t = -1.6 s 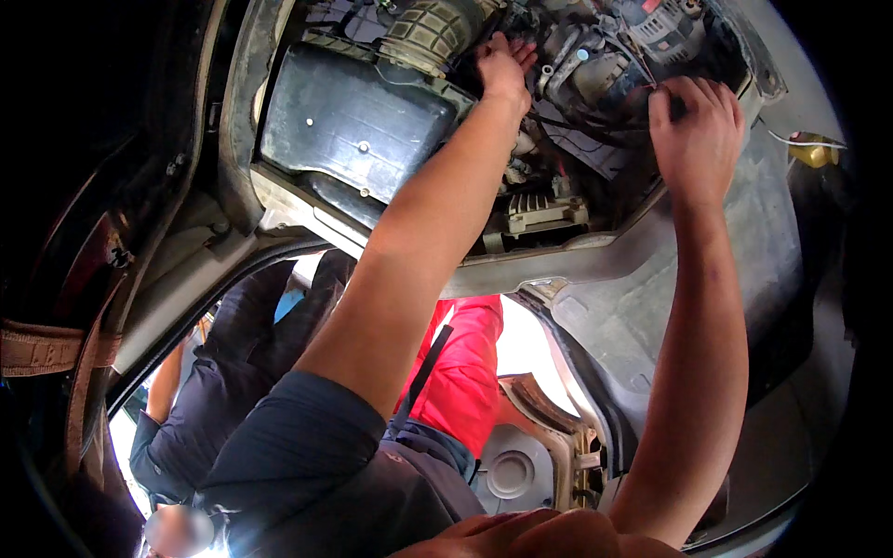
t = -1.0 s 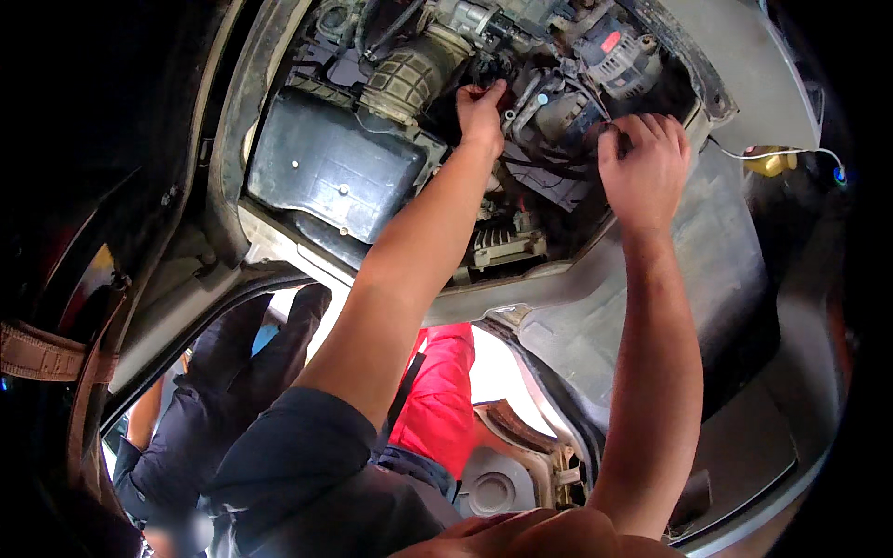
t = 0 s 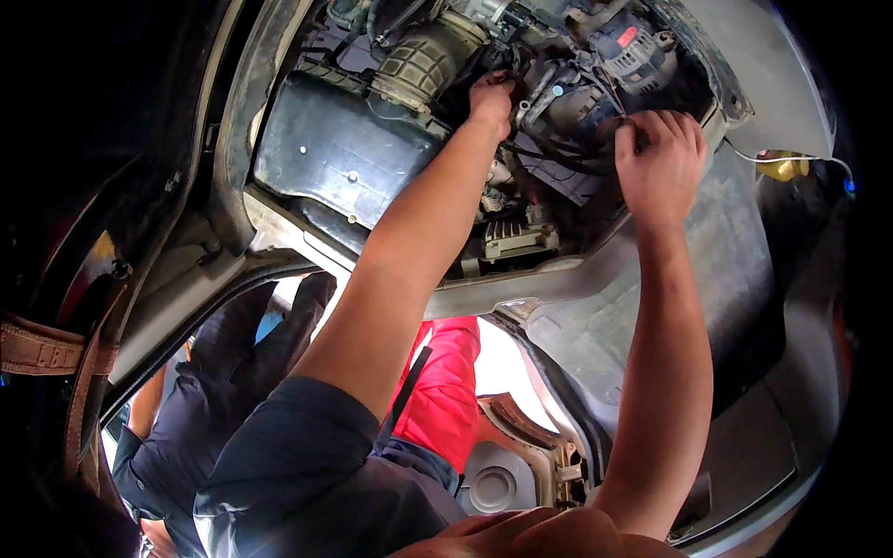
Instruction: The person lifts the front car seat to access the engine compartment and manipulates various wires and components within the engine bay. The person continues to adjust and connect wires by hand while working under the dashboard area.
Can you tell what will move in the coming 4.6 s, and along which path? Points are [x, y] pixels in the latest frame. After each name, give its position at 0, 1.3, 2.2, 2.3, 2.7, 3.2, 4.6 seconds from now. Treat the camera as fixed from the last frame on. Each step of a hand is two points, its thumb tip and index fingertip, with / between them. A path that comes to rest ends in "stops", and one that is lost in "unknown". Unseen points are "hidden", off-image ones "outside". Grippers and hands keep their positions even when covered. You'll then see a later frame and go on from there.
left hand: [512, 80]/[508, 70] [512, 80]/[504, 75] [514, 87]/[508, 82] [515, 88]/[509, 84] [509, 88]/[506, 89] stops

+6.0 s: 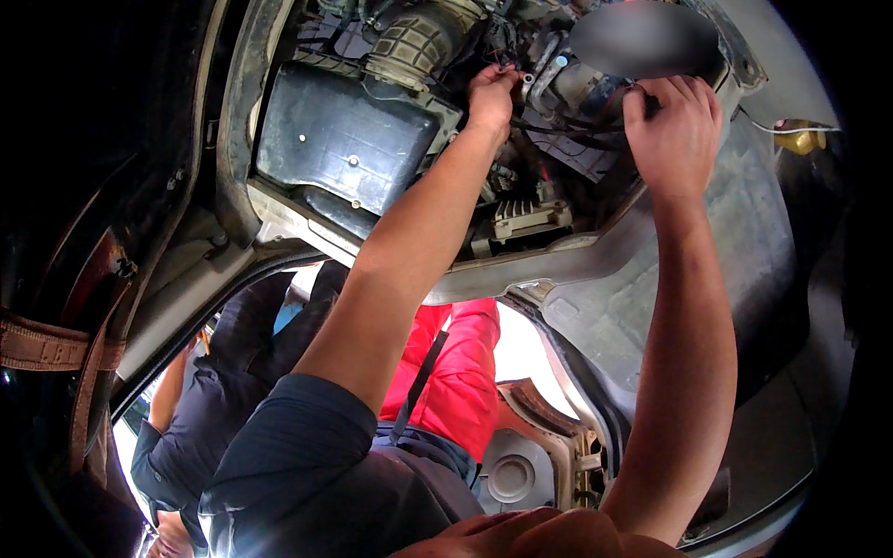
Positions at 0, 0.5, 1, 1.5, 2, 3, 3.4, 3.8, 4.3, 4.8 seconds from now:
left hand: [514, 73]/[514, 67] [514, 73]/[513, 67] [516, 78]/[514, 69] outside outside outside outside outside outside outside

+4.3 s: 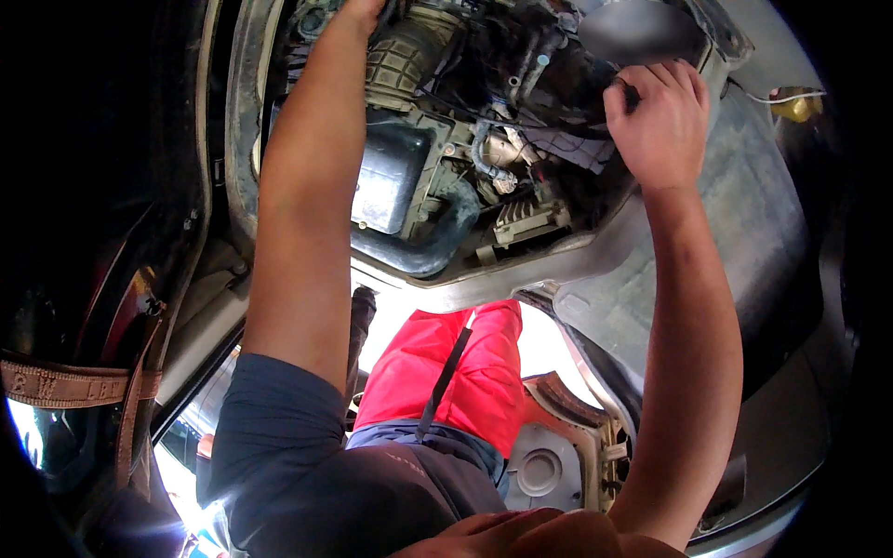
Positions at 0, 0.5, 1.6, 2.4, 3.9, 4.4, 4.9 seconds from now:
left hand: outside outside [503, 91]/[506, 91] [486, 64]/[480, 65] [521, 68]/[518, 64] [494, 61]/[487, 57] [498, 72]/[497, 67]
right hand: [627, 81]/[630, 81] [630, 83]/[634, 81] [625, 80]/[631, 79] [625, 80]/[634, 78] [632, 102]/[642, 106] [620, 84]/[627, 87] [625, 82]/[630, 79]

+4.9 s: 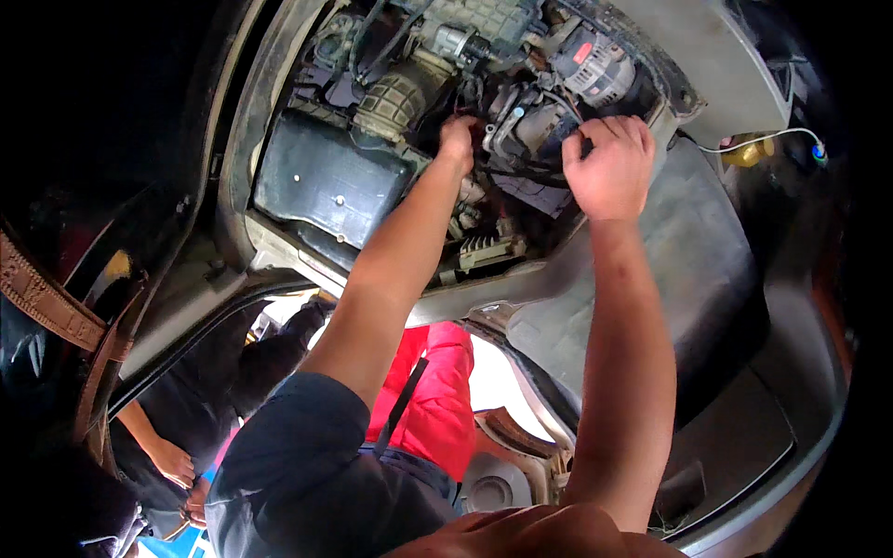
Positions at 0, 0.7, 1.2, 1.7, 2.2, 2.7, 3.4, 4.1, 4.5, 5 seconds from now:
black electrical connector with wires: [469, 120] [465, 110] [464, 114] [462, 108] [458, 110] [450, 103] [461, 106] [461, 87] stops
left hand: [474, 120]/[474, 115] [466, 109]/[466, 110] [447, 106]/[464, 113] [441, 105]/[455, 116] [444, 107]/[451, 109] [459, 108]/[443, 107] [465, 116]/[466, 113] [463, 83]/[458, 87] [464, 84]/[456, 87] [454, 137]/[451, 106]

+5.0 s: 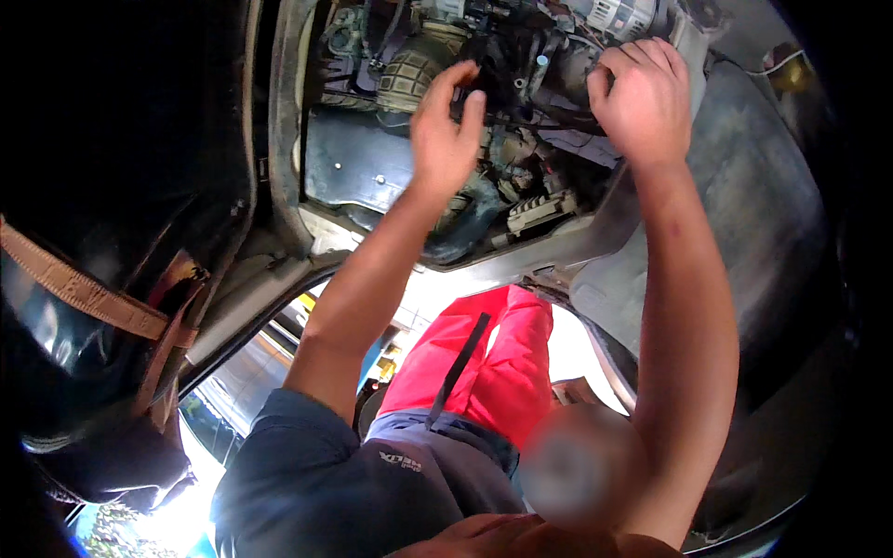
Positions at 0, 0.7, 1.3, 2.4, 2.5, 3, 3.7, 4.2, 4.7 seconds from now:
black electrical connector with wires: [488, 52] [484, 57] [491, 57] [491, 57] [489, 60] [489, 86] [482, 62] [477, 62] [490, 56]
left hand: [479, 98]/[469, 68] [434, 119]/[432, 92] [441, 122]/[439, 99] stops
right hand: [607, 66]/[612, 67] [500, 48]/[489, 53] [500, 43]/[483, 48] [506, 50]/[484, 47] [506, 52]/[486, 48] [497, 72]/[486, 78] [497, 52]/[473, 51] [494, 51]/[467, 53] [496, 50]/[494, 45]

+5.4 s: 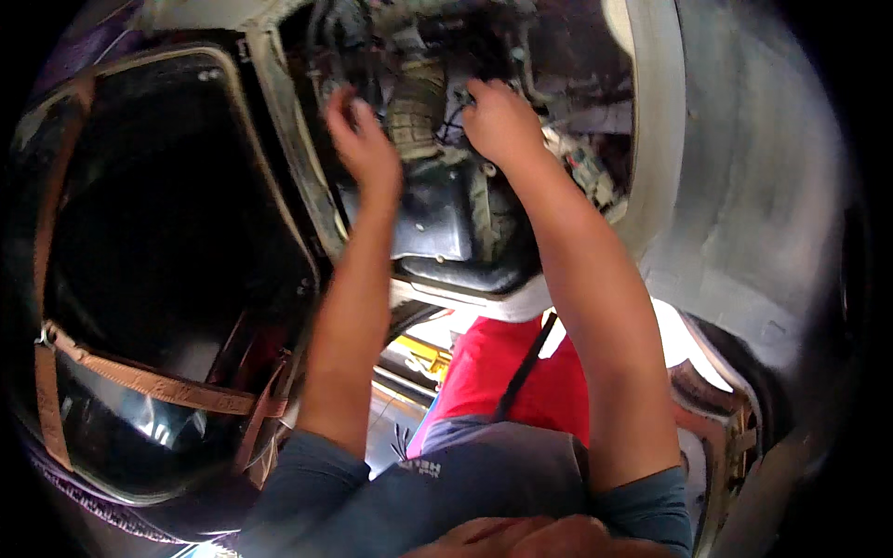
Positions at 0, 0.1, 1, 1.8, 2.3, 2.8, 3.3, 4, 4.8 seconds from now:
black electrical connector with wires: [465, 95] [462, 97] [464, 114] [462, 116] [463, 117] [464, 117] [466, 88] [477, 69] [454, 69]
left hand: [364, 101]/[344, 88] [341, 72]/[340, 67] [378, 47]/[380, 58] [378, 46]/[384, 55] [378, 47]/[383, 55] [380, 48]/[386, 55] [381, 52]/[388, 57] [379, 55]/[391, 62] [380, 63]/[379, 69]
right hand: [475, 111]/[475, 93] [470, 110]/[469, 95] [471, 127]/[476, 106] [469, 128]/[474, 107] [470, 129]/[474, 108] [475, 129]/[473, 111] [455, 96]/[469, 89] [469, 66]/[482, 61] [455, 62]/[457, 56]

